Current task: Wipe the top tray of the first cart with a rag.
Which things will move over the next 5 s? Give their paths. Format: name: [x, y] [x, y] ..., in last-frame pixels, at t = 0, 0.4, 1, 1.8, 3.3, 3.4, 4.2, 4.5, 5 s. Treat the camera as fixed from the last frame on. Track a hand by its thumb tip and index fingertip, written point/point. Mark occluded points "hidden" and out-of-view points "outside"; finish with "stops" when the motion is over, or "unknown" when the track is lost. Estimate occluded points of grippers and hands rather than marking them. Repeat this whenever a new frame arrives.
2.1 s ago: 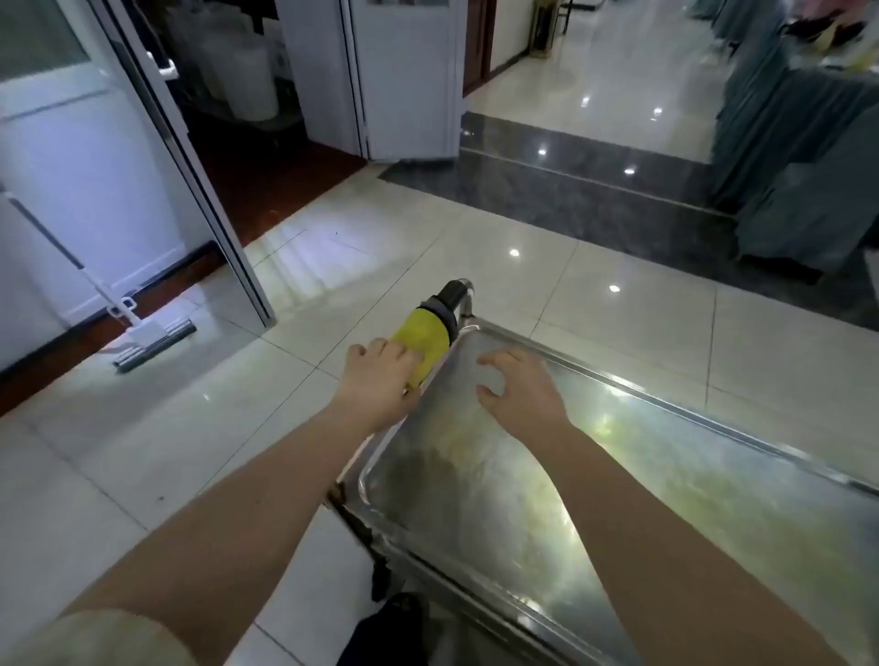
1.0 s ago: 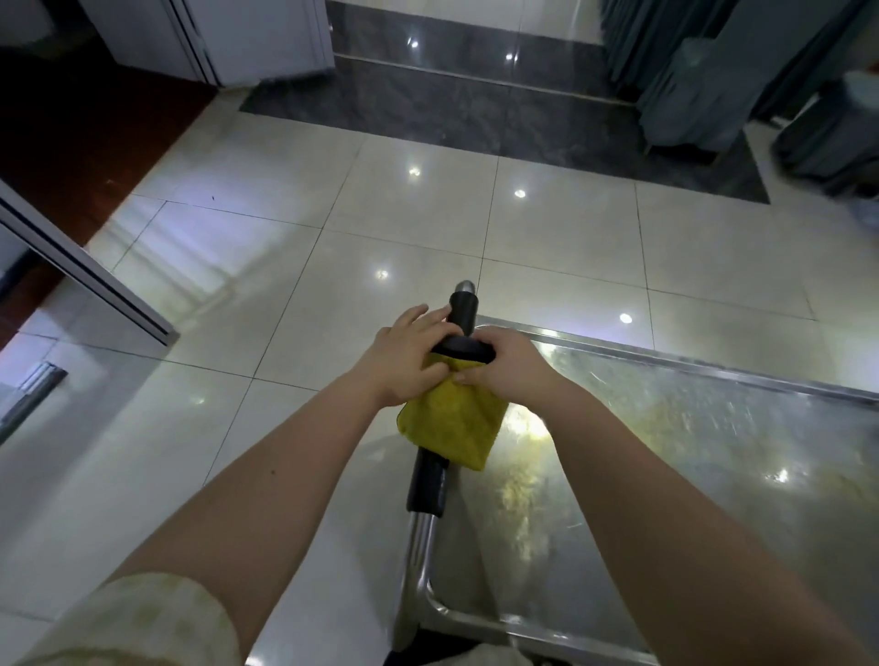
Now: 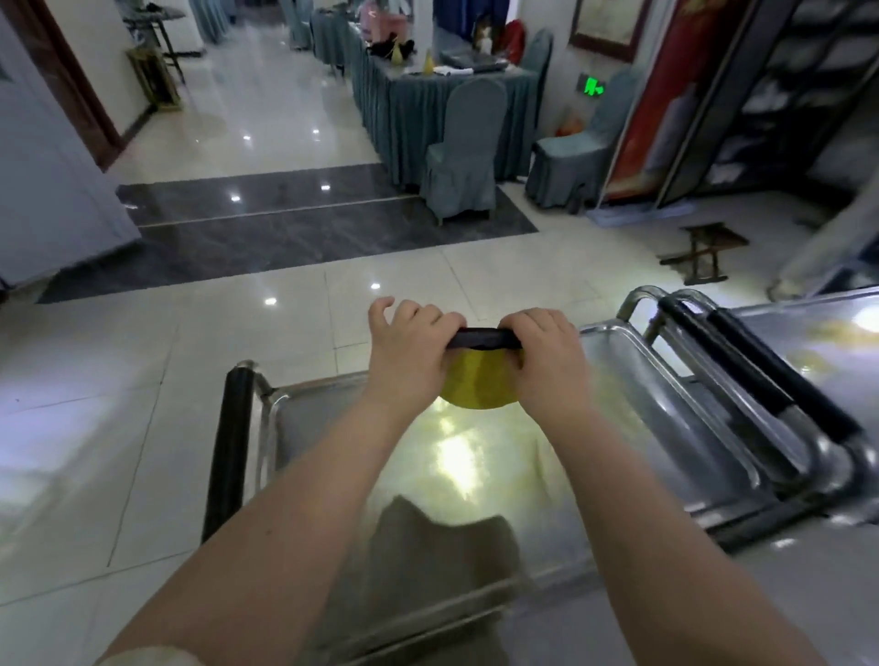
yellow and dark gray rag: [481, 368] [734, 473] [822, 532] [689, 459] [573, 347] [584, 364] [565, 348] [615, 337] [627, 344]
left hand: [447, 343]/[456, 334] [681, 445]/[693, 434] [751, 516]/[773, 499] [604, 431]/[595, 407] [555, 404]/[532, 382] [547, 404]/[524, 383] stops
right hand: [520, 354]/[504, 336] [764, 455]/[742, 439] [842, 514]/[815, 502] [660, 469]/[655, 432] [553, 355]/[549, 336] [567, 377]/[560, 355] [543, 360]/[538, 339] [595, 345]/[598, 327] [605, 356]/[603, 336]

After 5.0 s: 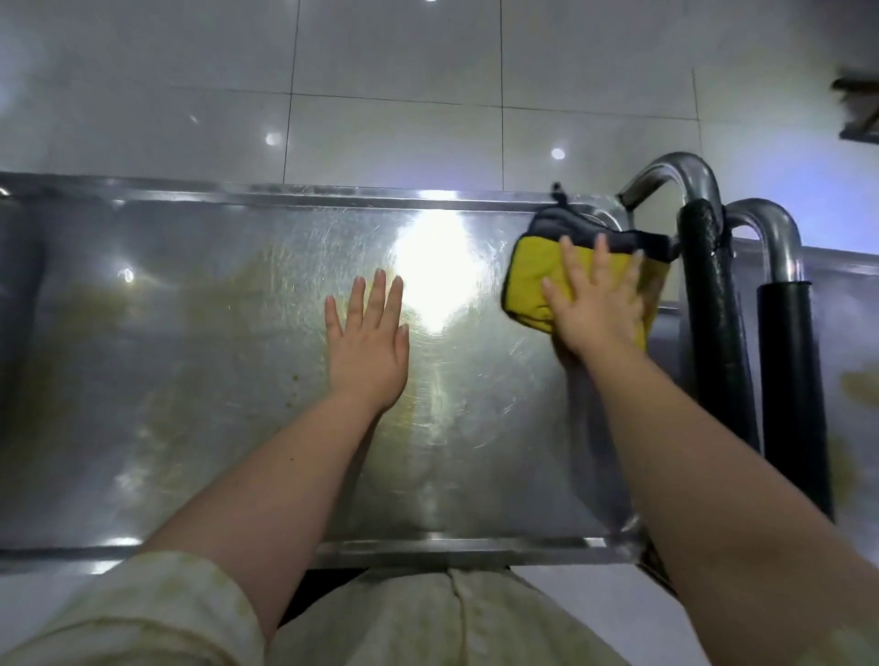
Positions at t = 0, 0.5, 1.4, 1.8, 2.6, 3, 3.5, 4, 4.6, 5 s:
yellow and dark gray rag: [588, 275] [498, 325] [539, 367] [565, 386] [601, 444] [406, 478] [533, 484] [448, 305] [469, 456] [534, 232]
left hand: [400, 323]/[390, 278] [368, 339]/[367, 296] [361, 342]/[362, 297] [360, 339]/[362, 295] [370, 340]/[371, 295] [368, 341]/[371, 297] [367, 340]/[368, 296] [363, 328]/[365, 288] [367, 318]/[366, 275] [371, 321]/[372, 279]
right hand: [544, 279]/[567, 239] [465, 331]/[484, 283] [495, 363]/[526, 323] [535, 384]/[558, 341] [569, 446]/[596, 404] [365, 504]/[378, 446] [488, 492]/[521, 444] [420, 302]/[434, 262] [432, 474]/[445, 427] [502, 233]/[520, 199]

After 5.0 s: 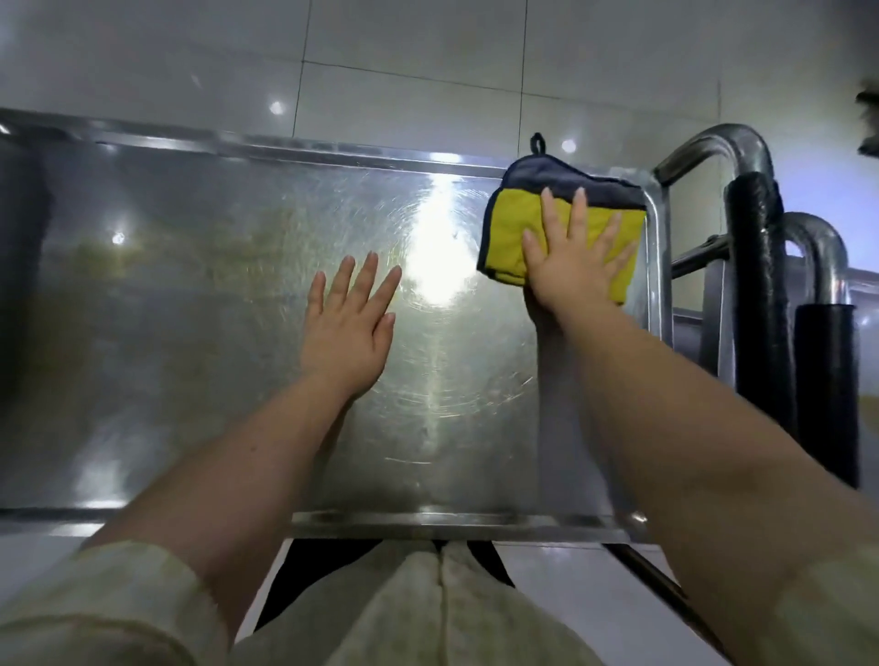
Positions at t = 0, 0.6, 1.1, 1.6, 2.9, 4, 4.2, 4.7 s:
yellow and dark gray rag: [563, 231] [584, 353] [596, 361] [584, 477] [305, 443] [320, 318] [324, 402] [312, 404]
left hand: [386, 313]/[390, 268] [387, 313]/[391, 269] [388, 314]/[393, 271] [333, 319]/[336, 271] [238, 335]/[237, 282] [223, 331]/[215, 279] [226, 334]/[213, 282] [159, 295]/[149, 244]
right hand: [530, 230]/[551, 195] [551, 348]/[572, 305] [562, 367]/[581, 322] [545, 485]/[563, 435] [262, 457]/[298, 406] [279, 334]/[306, 283] [279, 432]/[309, 377] [267, 404]/[290, 346]

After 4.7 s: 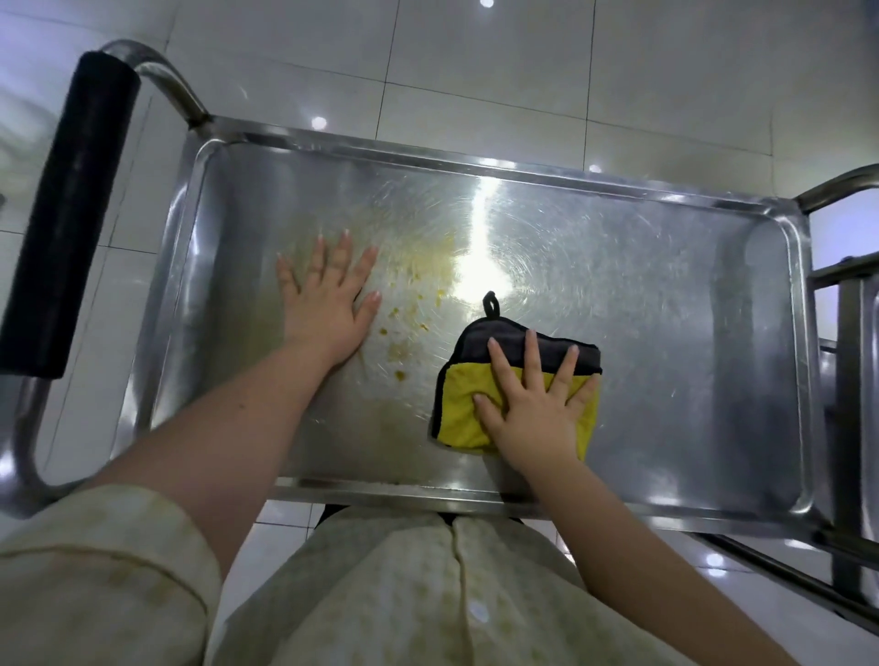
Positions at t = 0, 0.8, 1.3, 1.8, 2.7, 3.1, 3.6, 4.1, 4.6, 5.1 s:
yellow and dark gray rag: [518, 391] [518, 395] [477, 221] [460, 373] [541, 227] [554, 272] [451, 321] [610, 356] [585, 381] [455, 433]
right hand: [474, 390]/[494, 339] [478, 392]/[505, 347] [434, 218]/[457, 182] [417, 377]/[432, 329] [499, 219]/[538, 186] [525, 277]/[548, 237] [408, 330]/[431, 284] [565, 347]/[605, 317] [550, 388]/[578, 347] [407, 456]/[428, 402]

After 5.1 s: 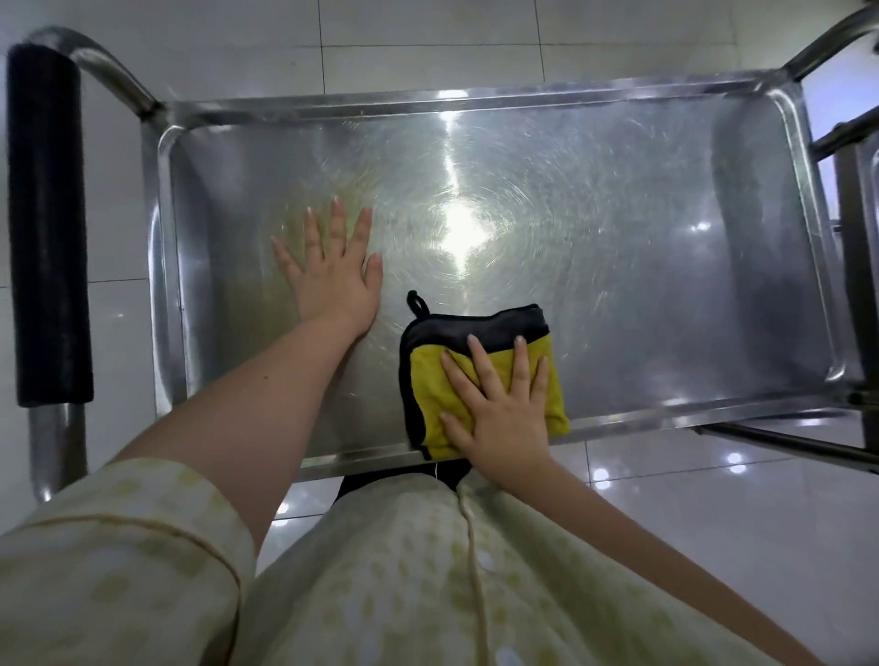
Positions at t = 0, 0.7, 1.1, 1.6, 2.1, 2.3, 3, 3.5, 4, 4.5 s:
yellow and dark gray rag: [482, 382] [427, 389] [349, 158] [384, 377] [337, 201] [378, 370] [369, 167] [362, 213] [537, 206] [366, 295]
left hand: [373, 252]/[362, 208] [273, 275]/[260, 232] [268, 274]/[259, 230] [265, 274]/[257, 230] [261, 263]/[250, 222] [261, 263]/[251, 217] [261, 261]/[248, 218] [259, 266]/[247, 220] [267, 260]/[254, 217] [270, 262]/[259, 218]
right hand: [440, 413]/[448, 357] [391, 428]/[386, 364] [307, 172]/[325, 127] [356, 411]/[344, 357] [300, 225]/[309, 176] [348, 404]/[343, 349] [333, 181]/[346, 136] [321, 235]/[339, 181] [508, 219]/[536, 182] [341, 329]/[344, 277]

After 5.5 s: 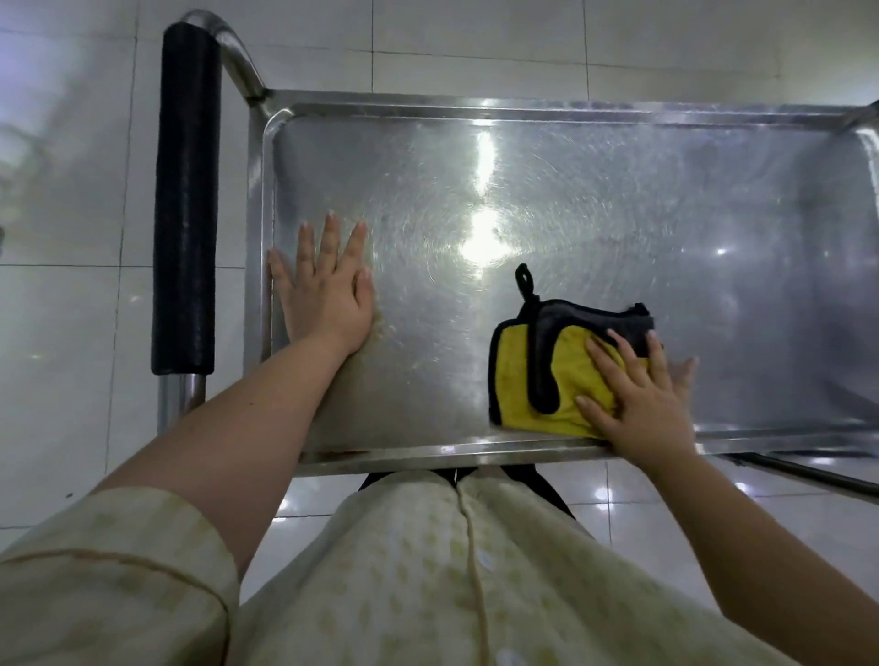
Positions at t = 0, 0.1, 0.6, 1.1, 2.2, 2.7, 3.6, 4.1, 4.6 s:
yellow and dark gray rag: [573, 371] [579, 371] [447, 386] [447, 386] [404, 359] [407, 357] [399, 357] [349, 325] [345, 349]
left hand: [360, 268]/[353, 224] [361, 268]/[353, 223] [346, 266]/[340, 223] [516, 389]/[504, 337] [458, 328]/[443, 318] [374, 346]/[365, 328] [453, 339]/[435, 293] [414, 311]/[393, 262] [401, 332]/[399, 285]
right hand: [579, 395]/[589, 342] [581, 396]/[591, 346] [450, 419]/[452, 357] [529, 317]/[526, 279] [495, 324]/[490, 278] [461, 331]/[449, 315] [481, 296]/[475, 268] [481, 321]/[485, 274] [482, 325]/[487, 279]

